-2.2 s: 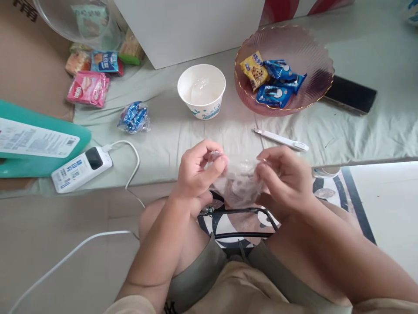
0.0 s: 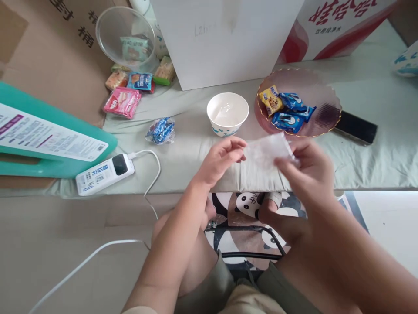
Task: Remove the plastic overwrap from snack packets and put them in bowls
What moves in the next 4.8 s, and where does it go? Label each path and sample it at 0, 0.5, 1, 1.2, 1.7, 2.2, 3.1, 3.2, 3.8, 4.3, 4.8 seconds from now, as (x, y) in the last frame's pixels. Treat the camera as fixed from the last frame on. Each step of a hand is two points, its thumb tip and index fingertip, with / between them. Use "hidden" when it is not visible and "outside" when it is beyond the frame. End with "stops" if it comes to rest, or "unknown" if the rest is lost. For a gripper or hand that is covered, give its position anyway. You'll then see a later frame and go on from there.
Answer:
clear plastic wrap: (266, 152) (223, 114) (218, 120) (227, 119) stops
blue snack packet: (161, 131) (161, 131) (160, 129) (169, 129) (174, 131) (268, 174) (247, 158) (245, 156) (233, 156) (241, 160) (250, 163)
white utility knife: (293, 159) (293, 159) (293, 159) (290, 158) (283, 153) (281, 160) (274, 182) (272, 181) (284, 156) (321, 163) (321, 163)
left hand: (247, 153)/(246, 150) (213, 129)/(212, 137) (165, 133)/(157, 128) (168, 142)/(162, 130) (168, 139)/(175, 136) (272, 181)/(266, 165) (259, 177)/(248, 149) (257, 173)/(245, 148) (244, 166)/(225, 151) (244, 162)/(236, 158) (225, 155)/(217, 153)
right hand: (274, 154)/(283, 155) (234, 120)/(233, 119) (215, 117)/(220, 119) (247, 142)/(241, 145) (286, 158)/(284, 150) unknown

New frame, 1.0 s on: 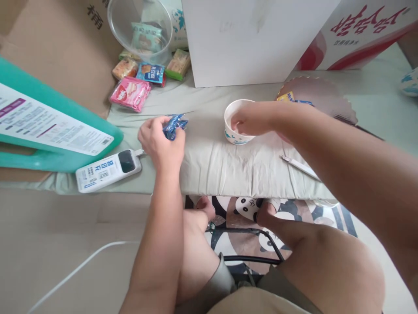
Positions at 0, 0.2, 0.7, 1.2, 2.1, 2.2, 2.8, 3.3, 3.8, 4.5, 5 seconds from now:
clear plastic wrap: (235, 122) (245, 122) stops
blue snack packet: (173, 126) (180, 127) (191, 131) (288, 181) (266, 164) (264, 162) (251, 160) (258, 165) (266, 168) (265, 166) (270, 164)
clear plastic wrap: hidden hidden hidden hidden hidden hidden hidden (265, 165) (256, 164) (260, 162) (263, 164)
white utility knife: (302, 167) (300, 166) (296, 160) (296, 168) (298, 191) (296, 190) (305, 165) (350, 176) stops
left hand: (180, 132)/(173, 126) (181, 141)/(176, 128) (189, 139)/(195, 136) (300, 191)/(285, 172) (279, 184)/(268, 154) (278, 180)/(266, 154) (265, 172)/(244, 155) (262, 167)/(254, 163) (243, 159)/(235, 156) (232, 147)/(220, 160) (241, 162)/(238, 147)
right hand: (232, 119)/(238, 121) (272, 148)/(265, 150) (301, 165)/(299, 158) unknown

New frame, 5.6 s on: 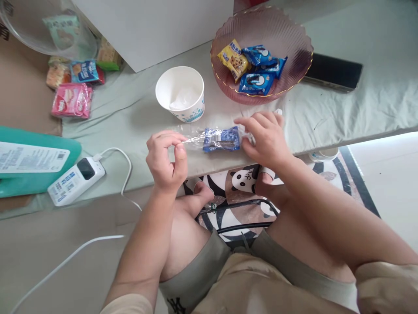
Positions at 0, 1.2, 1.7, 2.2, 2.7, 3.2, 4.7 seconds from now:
blue snack packet: (221, 139) (223, 140) (221, 148) (237, 138) (273, 60) (275, 71) (275, 71)
clear plastic wrap: (208, 138) (218, 171) (208, 152) (207, 166) (220, 172) (213, 165) (220, 138)
left hand: (179, 147)/(183, 146) (213, 154)/(207, 150) (192, 145)/(187, 149) (179, 138)/(174, 144) (186, 145)/(179, 150) (183, 147)/(179, 153) (168, 129)/(166, 133)
right hand: (246, 138)/(234, 124) (232, 154)/(222, 152) (223, 154)/(210, 140) (248, 139)/(232, 127) (297, 46)/(297, 24) (244, 149)/(238, 153) (267, 118)/(260, 116)

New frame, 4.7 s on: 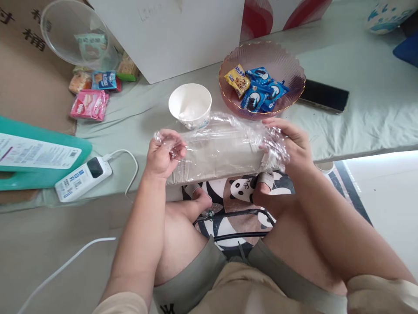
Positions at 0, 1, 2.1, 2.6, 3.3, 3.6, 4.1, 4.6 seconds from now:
clear plastic wrap: (223, 147) (226, 156) (241, 165) (262, 152) (249, 151) (253, 150) (230, 153) (228, 152)
left hand: (179, 136)/(175, 140) (188, 144)/(174, 120) (197, 160)/(202, 156) (209, 158)/(205, 153) (190, 143)/(194, 148) (202, 151)/(200, 147) (179, 136)/(176, 137) (189, 149)/(182, 129)
right hand: (266, 132)/(260, 130) (263, 145)/(267, 132) (270, 138)/(273, 134) (292, 126)/(303, 121) (286, 125)/(297, 122) (282, 125)/(294, 122) (276, 132)/(283, 132) (286, 138)/(287, 122)

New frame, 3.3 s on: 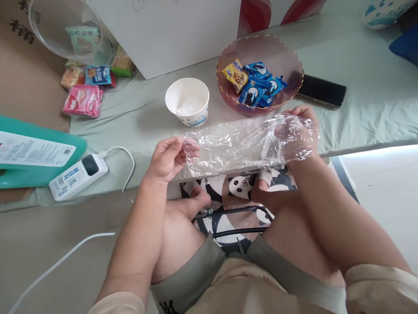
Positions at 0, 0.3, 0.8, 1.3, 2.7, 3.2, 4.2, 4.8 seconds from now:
clear plastic wrap: (247, 146) (251, 146) (229, 149) (226, 148) (207, 121) (223, 152) (220, 152) (216, 157)
left hand: (187, 138)/(192, 144) (199, 147)/(198, 143) (176, 132)/(174, 133) (187, 145)/(179, 125) (217, 154)/(221, 150) (205, 153)/(206, 150) (212, 154)/(210, 140) (192, 137)/(201, 152)
right hand: (284, 120)/(295, 117) (280, 120)/(292, 117) (274, 127)/(281, 127) (284, 133)/(285, 117) (227, 158)/(229, 146) (235, 157)/(238, 161) (229, 149)/(236, 126) (241, 146)/(234, 154)

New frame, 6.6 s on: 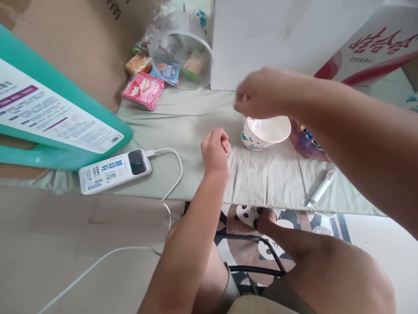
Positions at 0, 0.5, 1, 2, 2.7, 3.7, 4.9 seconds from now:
white utility knife: (321, 189) hidden hidden (322, 184) (391, 203) (400, 209) (329, 213)
pink snack packet: (144, 90) (141, 89) (251, 96) (278, 171) (290, 169) (296, 166) (288, 161)
left hand: (221, 131)/(218, 142) (207, 128)/(222, 131) (240, 136)/(236, 149) (281, 181)/(267, 170) (306, 188)/(289, 160) (308, 189)/(293, 174) (298, 173)/(280, 162)
right hand: (230, 109)/(238, 111) (146, 106)/(128, 100) (253, 122)/(228, 101) (324, 182)/(321, 167) (361, 192)/(361, 189) (382, 194)/(344, 192) (316, 207)/(305, 194)

